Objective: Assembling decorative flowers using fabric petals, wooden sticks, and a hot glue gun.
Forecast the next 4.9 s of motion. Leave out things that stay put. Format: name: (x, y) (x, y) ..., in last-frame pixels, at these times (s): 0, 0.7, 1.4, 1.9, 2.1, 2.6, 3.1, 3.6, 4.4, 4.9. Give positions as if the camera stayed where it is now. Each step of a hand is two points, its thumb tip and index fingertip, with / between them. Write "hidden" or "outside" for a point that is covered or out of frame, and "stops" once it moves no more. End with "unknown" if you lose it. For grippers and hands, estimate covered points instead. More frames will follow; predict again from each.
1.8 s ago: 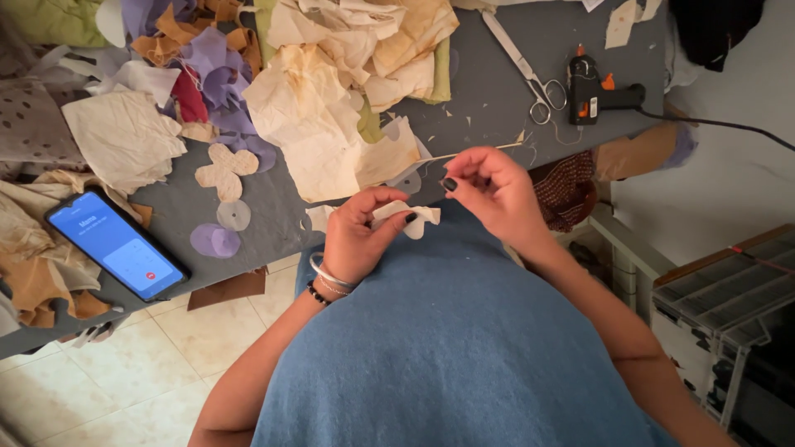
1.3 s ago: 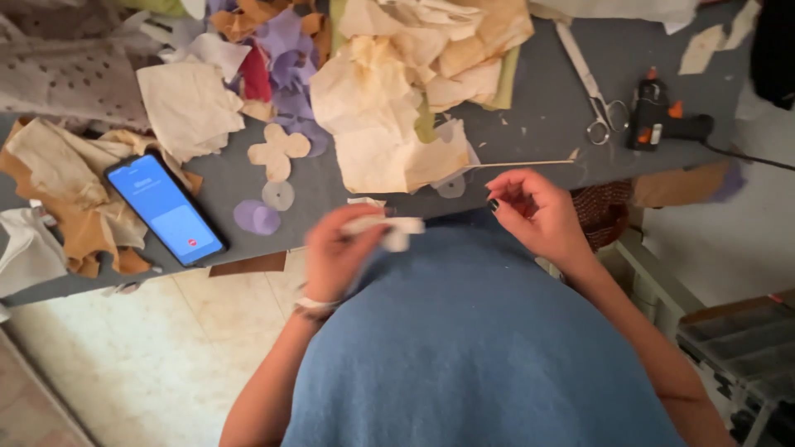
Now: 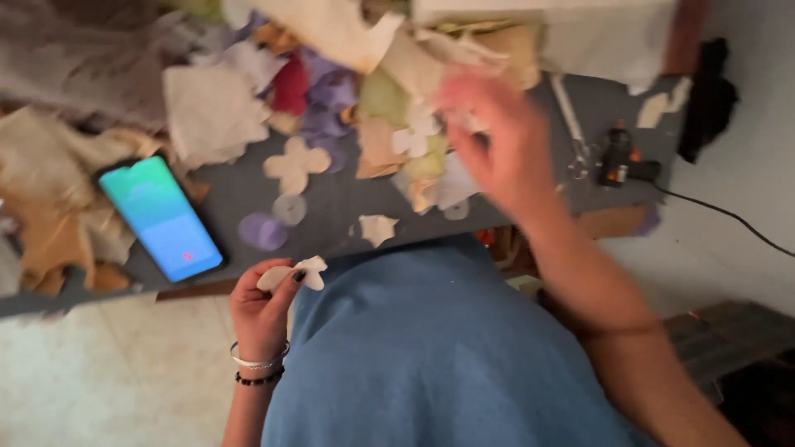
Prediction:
cream four-petal fabric cutout: (296, 274) (397, 228) (518, 178) (528, 209) (547, 203) (552, 195) (554, 189) (559, 182) (574, 219) (571, 211)
cream fabric flower on wooden stick: (441, 192) (435, 196) (652, 141) (542, 136) (562, 126) stops
left hand: (300, 272)/(291, 263) (406, 225)/(393, 216) (520, 183)/(505, 165) (524, 211)/(519, 192) (541, 205)/(535, 187) (544, 201)/(534, 183) (541, 199)/(541, 180) (548, 196)/(539, 178) (557, 210)/(570, 204) (553, 208)/(567, 219)
right hand: (446, 119)/(437, 102) (513, 193)/(509, 191) (659, 194)/(660, 184) (590, 175)/(588, 164) (586, 191)/(578, 172) (570, 194)/(576, 182) (568, 191)/(572, 180) (559, 192)/(559, 166) (591, 215)/(590, 212) (576, 213)/(575, 199)

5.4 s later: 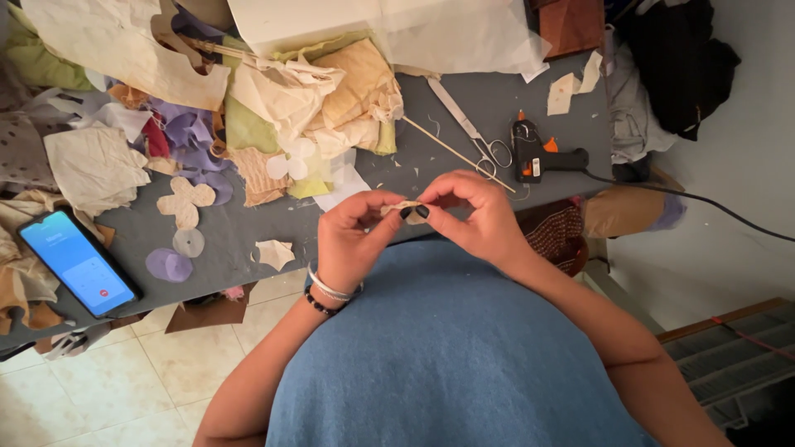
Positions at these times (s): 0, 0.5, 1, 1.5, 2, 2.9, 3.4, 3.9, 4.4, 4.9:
cream four-petal fabric cutout: (410, 210) (414, 213) (406, 226) (405, 225) (395, 218) (412, 197) (416, 194) (437, 191) (409, 198) (403, 195)
silver scissors: (475, 133) (475, 133) (475, 133) (475, 133) (476, 120) (448, 209) (445, 207) (471, 209) (465, 98) (456, 96)
left hand: (406, 213)/(403, 196) (407, 216)/(416, 217) (406, 227)/(397, 200) (404, 225)/(405, 218) (397, 217)/(398, 214) (414, 196)/(418, 194) (423, 190)/(431, 188) (441, 188)/(444, 188) (415, 217)/(415, 172) (378, 195)/(414, 189)
right hand: (419, 211)/(422, 197) (426, 202)/(420, 197) (418, 222)/(416, 209) (472, 172)/(473, 167) (493, 159)/(496, 140) (455, 269)/(468, 228) (446, 260)/(463, 225) (458, 242)/(480, 221) (483, 149)/(485, 99) (409, 213)/(411, 190)

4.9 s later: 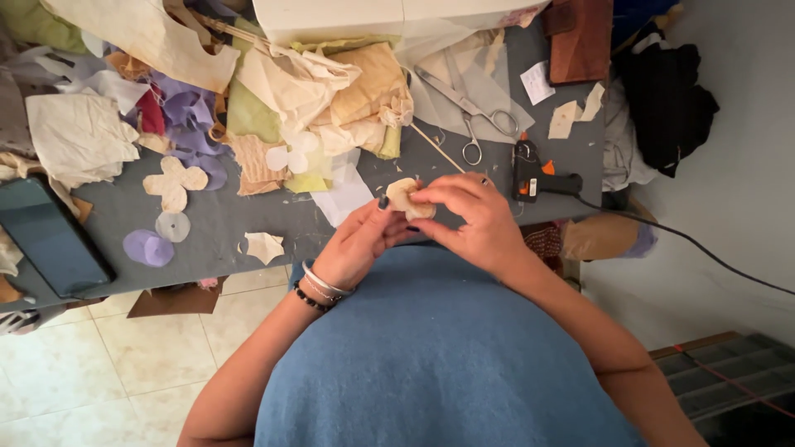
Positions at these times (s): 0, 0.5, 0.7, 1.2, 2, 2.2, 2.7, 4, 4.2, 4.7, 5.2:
cream four-petal fabric cutout: (407, 199) (406, 206) (414, 205) (424, 215) (385, 224) (386, 221) (410, 213) (436, 199) (436, 199) (436, 199) hidden
cream fabric flower on wooden stick: (424, 135) (424, 135) (424, 135) (424, 135) (423, 135) (427, 137) (625, 205) (424, 147) (421, 143) (440, 145) (595, 206)
black and orange hot glue gun: (532, 174) (532, 174) (532, 174) (532, 174) (532, 174) (532, 174) (532, 174) (556, 186) (602, 196) (747, 225) (667, 275)
left hand: (383, 196)/(418, 193) (416, 215)/(416, 203) (410, 212)/(412, 194) (413, 225)/(414, 201) (378, 229)/(380, 215) (378, 227)/(381, 211) (398, 219)/(403, 203) (406, 179)/(416, 171) (429, 170)/(440, 168) (441, 148)/(448, 154) (609, 193)/(632, 184)
right hand: (412, 217)/(417, 195) (424, 210)/(424, 201) (435, 204)/(435, 193) (436, 207)/(436, 193) (448, 166)/(445, 153) (459, 167)/(452, 161) (505, 207)/(507, 205) (573, 212)/(571, 171) (591, 231)/(612, 182) (694, 249)/(686, 204) (617, 280)/(596, 268)

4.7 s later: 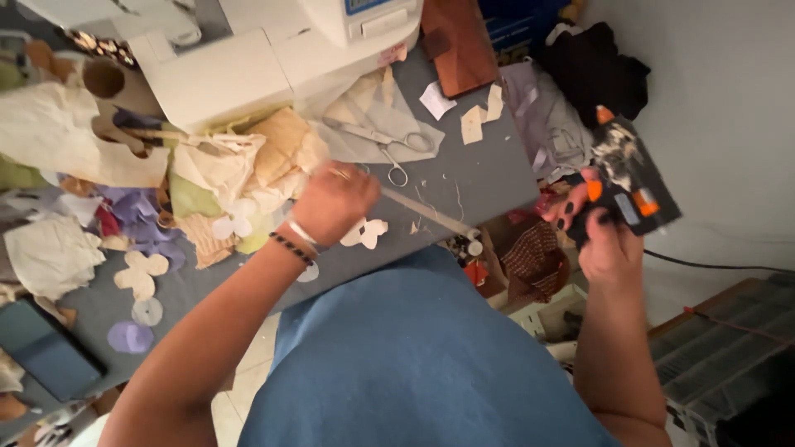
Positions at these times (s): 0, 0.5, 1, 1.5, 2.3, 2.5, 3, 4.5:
cream fabric flower on wooden stick: (360, 181) (444, 201) (483, 204) (477, 208) (475, 210) (475, 211) (472, 212) (453, 214)
black and orange hot glue gun: (627, 178) (513, 239) (506, 244) (503, 247) (497, 254) (498, 255) (499, 253) (492, 250)
left hand: (360, 183)/(367, 187) (445, 188)/(455, 176) (455, 208)/(467, 203) (453, 213)/(455, 213) (456, 214)/(452, 212) (455, 215)/(451, 214) (449, 219)/(451, 219) (429, 222)/(438, 218)
right hand: (600, 212)/(586, 173) (503, 260)/(492, 254) (499, 262)/(486, 266) (488, 263)/(483, 261) (487, 270)/(475, 264) (486, 267)/(476, 264) (488, 270)/(477, 267) (479, 267)/(472, 261)

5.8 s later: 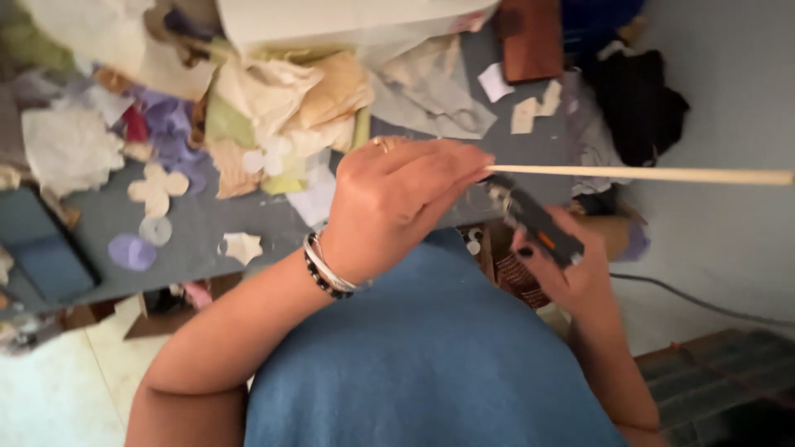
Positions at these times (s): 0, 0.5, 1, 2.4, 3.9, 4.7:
cream four-petal fabric cutout: hidden (368, 185) (368, 185) (377, 189) (12, 267) outside
cream fabric flower on wooden stick: (509, 169) (359, 170) (424, 107) (589, 176) (237, 183) (160, 207)
black and orange hot glue gun: (537, 223) (497, 142) stops
left hand: (475, 169)/(478, 163) (378, 178)/(375, 181) (384, 205)/(394, 195) (382, 199)/(378, 180) (120, 218)/(154, 214) outside/(63, 210)
right hand: (518, 241)/(519, 215) (492, 179)/(480, 149) (427, 182)/(426, 176) (462, 185)/(469, 186) (199, 257)/(205, 237) (204, 252)/(202, 238)

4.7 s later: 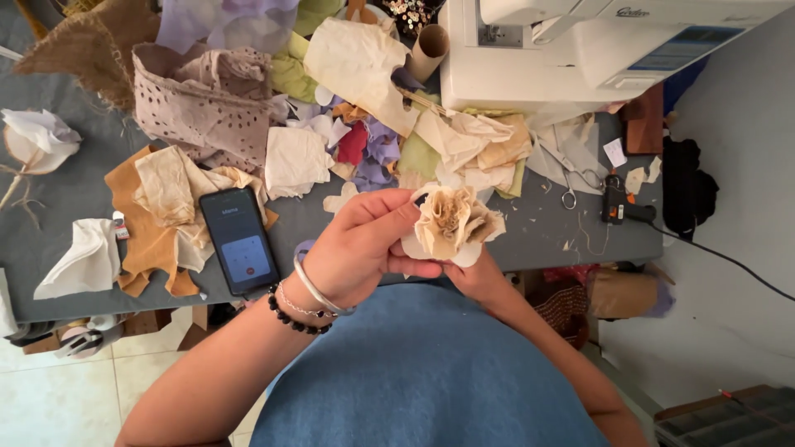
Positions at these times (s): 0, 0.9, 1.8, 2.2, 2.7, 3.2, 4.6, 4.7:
cream four-petal fabric cutout: (445, 246) (437, 238) (435, 246) (427, 226) (403, 237) (438, 243) hidden hidden
cream fabric flower on wooden stick: (455, 221) (461, 222) (458, 222) (457, 204) (429, 223) (418, 223) (431, 248) (433, 247)
left hand: (420, 205)/(447, 214) (428, 201)/(452, 217) (396, 230)/(396, 171) (449, 252)/(447, 222) (460, 257)/(455, 203) (446, 245)/(444, 197) (448, 263)/(447, 247) (448, 255)/(452, 243)
right hand: (427, 263)/(425, 250) (429, 261)/(420, 253) (432, 274)/(418, 270) (424, 274)/(410, 269) (423, 277)/(413, 273) (431, 272)/(424, 258) (427, 261)/(439, 243) (430, 257)/(440, 243)

